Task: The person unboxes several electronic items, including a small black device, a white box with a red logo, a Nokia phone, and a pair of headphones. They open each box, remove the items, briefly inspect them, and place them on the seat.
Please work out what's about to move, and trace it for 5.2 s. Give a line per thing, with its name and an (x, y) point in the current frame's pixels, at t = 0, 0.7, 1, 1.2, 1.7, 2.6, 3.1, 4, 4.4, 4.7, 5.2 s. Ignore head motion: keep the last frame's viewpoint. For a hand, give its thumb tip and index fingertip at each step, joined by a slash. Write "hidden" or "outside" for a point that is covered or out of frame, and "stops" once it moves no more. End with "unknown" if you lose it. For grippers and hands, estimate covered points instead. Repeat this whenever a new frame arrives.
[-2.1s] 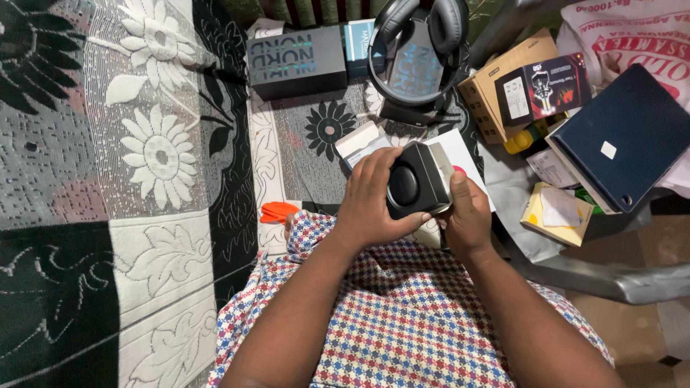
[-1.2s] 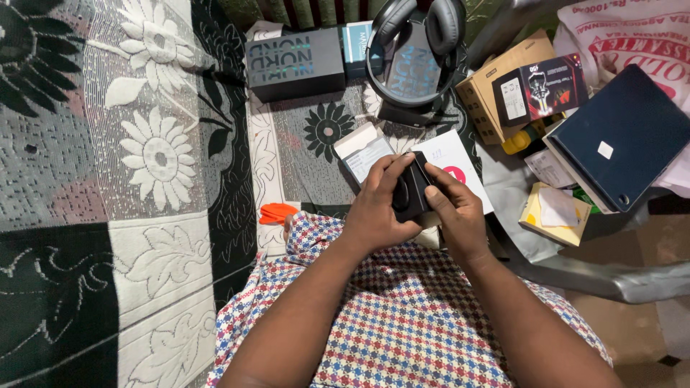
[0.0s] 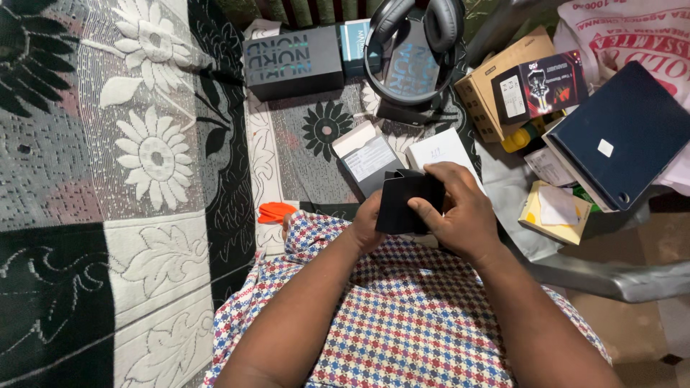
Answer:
black inner box holding an earbud case: (410, 202) (416, 202) (420, 199) (420, 202) (421, 201) (428, 193) (430, 193) (430, 188) (427, 190) stops
left hand: (395, 189)/(417, 189) (405, 202)/(415, 184) (402, 201)/(412, 183) (404, 204)/(416, 186) (397, 198)/(417, 182) (413, 202)/(423, 180) (414, 205)/(423, 180) (402, 192)/(416, 177) (414, 198)/(412, 176) (404, 189)/(409, 177) (389, 183)/(397, 167)
right hand: (413, 205)/(429, 171) (416, 220)/(436, 170) (428, 216)/(439, 179) (434, 207)/(437, 179) (440, 191)/(446, 160) (408, 222)/(439, 175) (413, 213)/(448, 181) (428, 217)/(473, 189) (413, 216)/(460, 188) (407, 221)/(457, 189) (411, 218)/(492, 178)

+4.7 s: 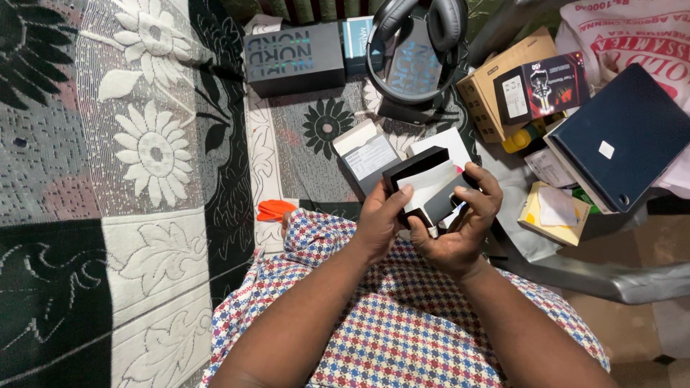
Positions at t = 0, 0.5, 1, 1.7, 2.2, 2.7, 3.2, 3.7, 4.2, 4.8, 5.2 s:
black inner box holding an earbud case: (427, 188) (427, 184) (425, 182) (436, 181) (408, 178) (410, 180) (417, 184) (422, 175) (417, 187) (395, 171) (388, 170)
left hand: (407, 187)/(411, 175) (392, 181)/(399, 164) (395, 183)/(401, 166) (398, 189)/(418, 165) (388, 170)/(395, 161) (389, 164)/(400, 161) (405, 176)/(407, 161) (412, 187)/(411, 159) (404, 180)/(403, 165) (370, 158)/(381, 163) (362, 156)/(375, 167)
right hand: (410, 220)/(462, 189) (413, 217)/(498, 179) (405, 221)/(497, 177) (404, 209)/(449, 165) (441, 186)/(448, 142) (426, 188)/(436, 154) (443, 178)/(445, 158) (442, 181)/(449, 151) (444, 181)/(447, 156) (415, 203)/(418, 199) (405, 221)/(413, 203)

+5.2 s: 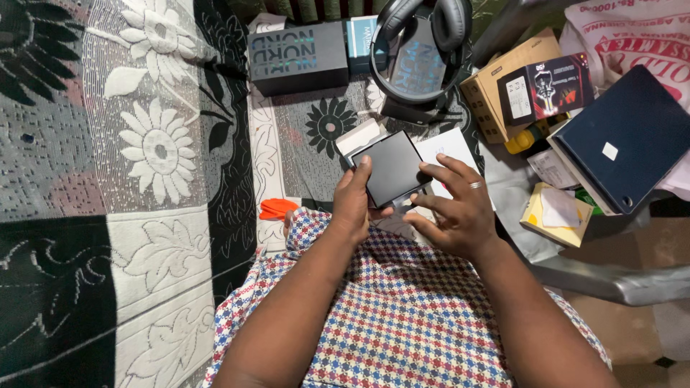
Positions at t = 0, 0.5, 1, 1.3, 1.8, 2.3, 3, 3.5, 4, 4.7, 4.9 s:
black inner box holding an earbud case: (391, 169) (400, 178) (420, 191) (420, 203) (420, 202) (326, 134) (301, 126) (378, 159) (421, 201) (462, 169) (448, 173)
dark earbud carton with teal flap and white label: (357, 141) (357, 141) (357, 141) (357, 141) (357, 141) (357, 141) (357, 141) (357, 141) (364, 200) (396, 207) (400, 215)
left hand: (365, 155)/(378, 166) (376, 159)/(388, 168) (413, 189)/(405, 174) (415, 189)/(407, 172) (417, 198)/(406, 178) (323, 134)/(300, 130) (299, 133)/(286, 128) (371, 158)/(368, 137) (393, 180)/(363, 147) (383, 194)/(400, 187) (399, 207)/(408, 205)
right hand: (408, 220)/(417, 203) (422, 207)/(419, 183) (430, 197)/(433, 174) (437, 191)/(432, 174) (433, 184)/(429, 175) (461, 161)/(463, 149) (372, 208)/(400, 159) (397, 210)/(434, 159) (422, 203)/(426, 183) (470, 174)/(484, 145) (450, 179)/(473, 146)

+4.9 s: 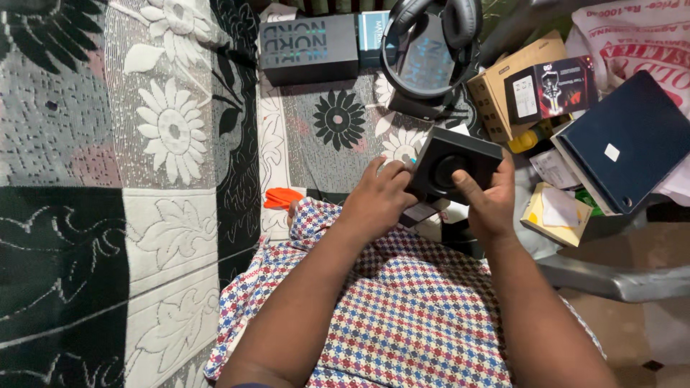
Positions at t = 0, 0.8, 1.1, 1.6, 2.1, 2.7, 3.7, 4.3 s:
black inner box holding an earbud case: (455, 168) (444, 186) (440, 191) (438, 196) (430, 205) (427, 206) (428, 193) (426, 183)
dark earbud carton with teal flap and white label: (411, 205) (404, 209) (404, 213) (401, 221) (396, 234) (394, 233) (395, 215) (396, 205)
left hand: (405, 201)/(413, 200) (395, 190)/(400, 183) (399, 199)/(398, 181) (400, 207)/(398, 189) (395, 225)/(392, 194) (393, 226)/(391, 194) (401, 218)/(397, 187) (412, 190)/(407, 166)
right hand: (457, 174)/(480, 143) (445, 195)/(459, 152) (442, 199)/(454, 154) (442, 198)/(453, 161) (434, 202)/(436, 169) (430, 203)/(432, 165) (436, 192)/(439, 163) (434, 185)/(433, 156)

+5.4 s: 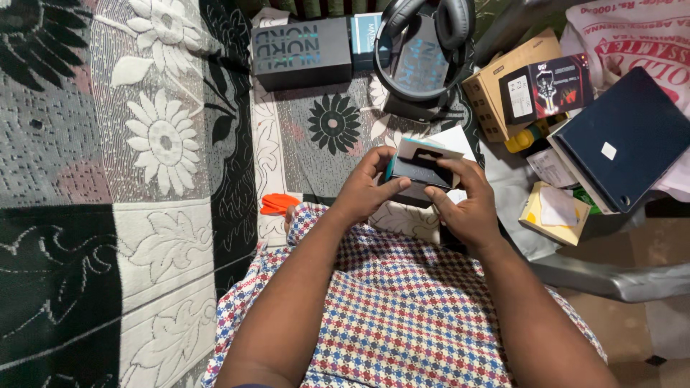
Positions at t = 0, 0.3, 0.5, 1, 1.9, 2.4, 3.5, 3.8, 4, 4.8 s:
black inner box holding an earbud case: (420, 176) (416, 177) (416, 179) (409, 184) (412, 189) (413, 192) (410, 196) stops
dark earbud carton with teal flap and white label: (420, 178) (417, 181) (415, 182) (411, 183) (414, 193) (413, 188) (414, 191) stops
left hand: (411, 182)/(401, 156) (405, 189)/(395, 164) (398, 179)/(395, 163) (393, 183)/(389, 172) (392, 196)/(397, 183) (392, 173)/(389, 188) (391, 186)/(389, 189) (399, 221)/(388, 192) (393, 214)/(390, 192) (384, 217)/(386, 196)
right hand: (428, 192)/(440, 163) (425, 191)/(446, 160) (423, 193)/(443, 168) (418, 196)/(428, 184) (431, 196)/(427, 180) (414, 196)/(423, 171) (419, 194)/(425, 187) (420, 194)/(425, 187) (421, 192)/(427, 187) (424, 194)/(430, 191)

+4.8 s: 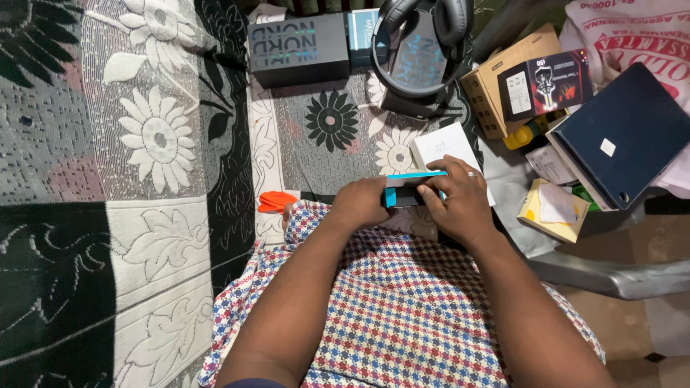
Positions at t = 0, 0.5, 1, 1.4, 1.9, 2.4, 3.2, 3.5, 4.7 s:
left hand: (383, 215)/(385, 193) (388, 212)/(386, 192) (386, 214)/(385, 191) (389, 213)/(387, 191) (405, 196)/(392, 189) (407, 190)/(399, 187) (398, 195)/(404, 172) (394, 185)/(403, 168) (402, 180)/(404, 166)
right hand: (422, 191)/(428, 188) (420, 186)/(426, 185) (425, 192)/(426, 185) (419, 204)/(427, 197) (425, 204)/(429, 191) (429, 191)/(436, 183) (423, 200)/(418, 178) (428, 192)/(419, 173) (431, 184)/(422, 170)

